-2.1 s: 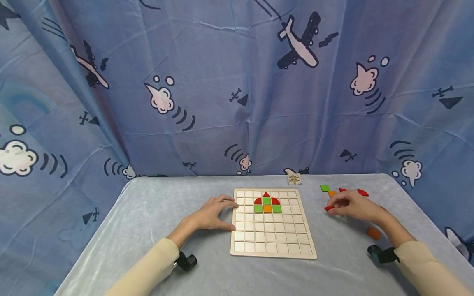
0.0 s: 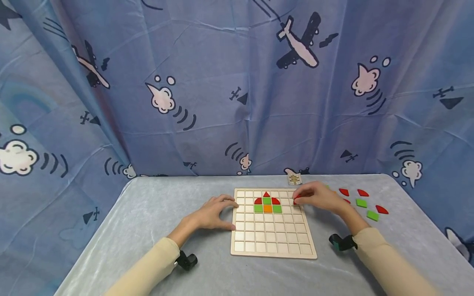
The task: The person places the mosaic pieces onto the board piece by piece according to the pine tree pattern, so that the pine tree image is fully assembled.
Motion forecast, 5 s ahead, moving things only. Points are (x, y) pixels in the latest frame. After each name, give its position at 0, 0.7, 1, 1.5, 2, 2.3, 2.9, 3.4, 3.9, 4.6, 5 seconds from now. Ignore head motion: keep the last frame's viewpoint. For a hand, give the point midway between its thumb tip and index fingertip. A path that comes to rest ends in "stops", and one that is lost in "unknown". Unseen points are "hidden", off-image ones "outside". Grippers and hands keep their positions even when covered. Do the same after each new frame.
red quarter-circle mosaic piece: (297, 200) (273, 201) (266, 204) (259, 204) (253, 207) stops
right hand: (301, 200) (281, 200) (274, 199) (266, 200) (260, 202) (260, 203) (258, 204) (258, 205) (261, 204) (288, 197) (311, 198)

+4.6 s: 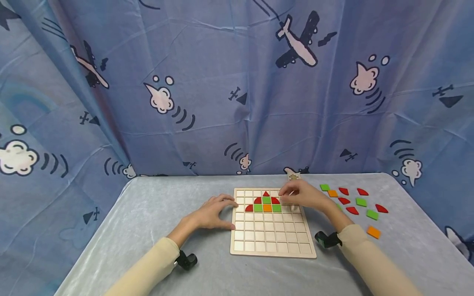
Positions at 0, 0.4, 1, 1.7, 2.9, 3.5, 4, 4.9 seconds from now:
red quarter-circle mosaic piece: (353, 210) (353, 210) (353, 210) (353, 210) (351, 209) (340, 203) (329, 202) (315, 203)
right hand: (288, 197) (311, 198) (348, 201) (357, 210) (357, 207) (345, 203) (334, 202) (320, 204)

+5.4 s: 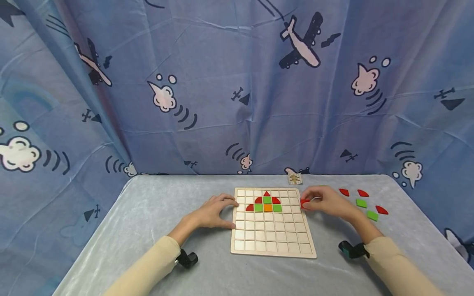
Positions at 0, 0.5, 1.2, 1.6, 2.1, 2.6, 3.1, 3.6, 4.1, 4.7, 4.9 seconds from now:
red quarter-circle mosaic piece: (304, 202) (295, 200) (287, 205) stops
right hand: (309, 203) (300, 202) (294, 205) (294, 207) (295, 207) (304, 205) (323, 201) (337, 200) (349, 202) (347, 205) (345, 206)

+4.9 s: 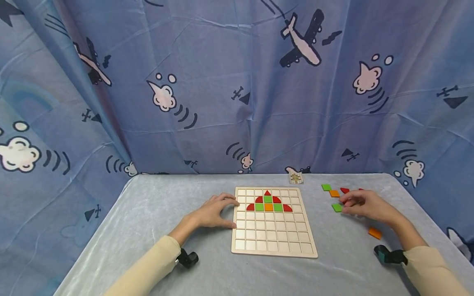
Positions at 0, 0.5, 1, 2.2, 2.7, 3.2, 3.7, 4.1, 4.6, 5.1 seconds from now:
green square mosaic piece: (338, 207) (338, 207) (338, 208) (337, 209) (325, 206) (302, 207) (292, 211) (282, 213) (273, 214) (270, 216)
right hand: (347, 206) (344, 207) (345, 208) (345, 208) (332, 205) (311, 205) (299, 209) (290, 211) (281, 212) (279, 214)

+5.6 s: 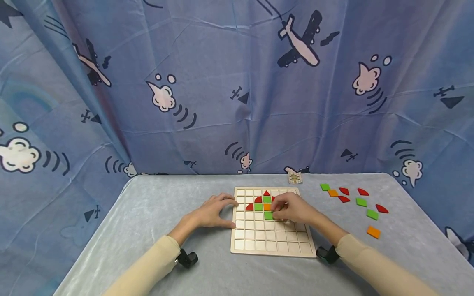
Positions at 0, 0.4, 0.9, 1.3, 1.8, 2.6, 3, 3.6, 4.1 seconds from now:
red quarter-circle mosaic piece: (344, 199) (344, 199) (344, 199) (344, 199) (344, 199) (345, 199) (342, 197) (325, 199) (312, 198)
right hand: (280, 214) (293, 211) (319, 205) (340, 197) (348, 199) (351, 201) (347, 199) (330, 200) (318, 199)

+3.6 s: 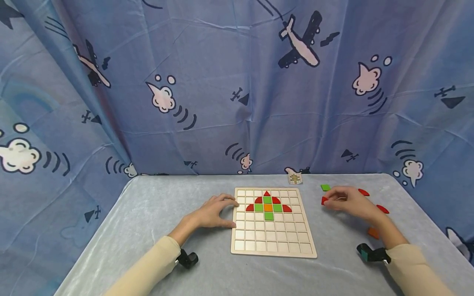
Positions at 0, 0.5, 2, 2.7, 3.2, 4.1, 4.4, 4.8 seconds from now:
red quarter-circle mosaic piece: (325, 200) (312, 198) (273, 207) (261, 215) stops
right hand: (330, 201) (319, 199) (280, 204) (270, 211) (268, 212) (268, 214) (270, 214) (283, 208)

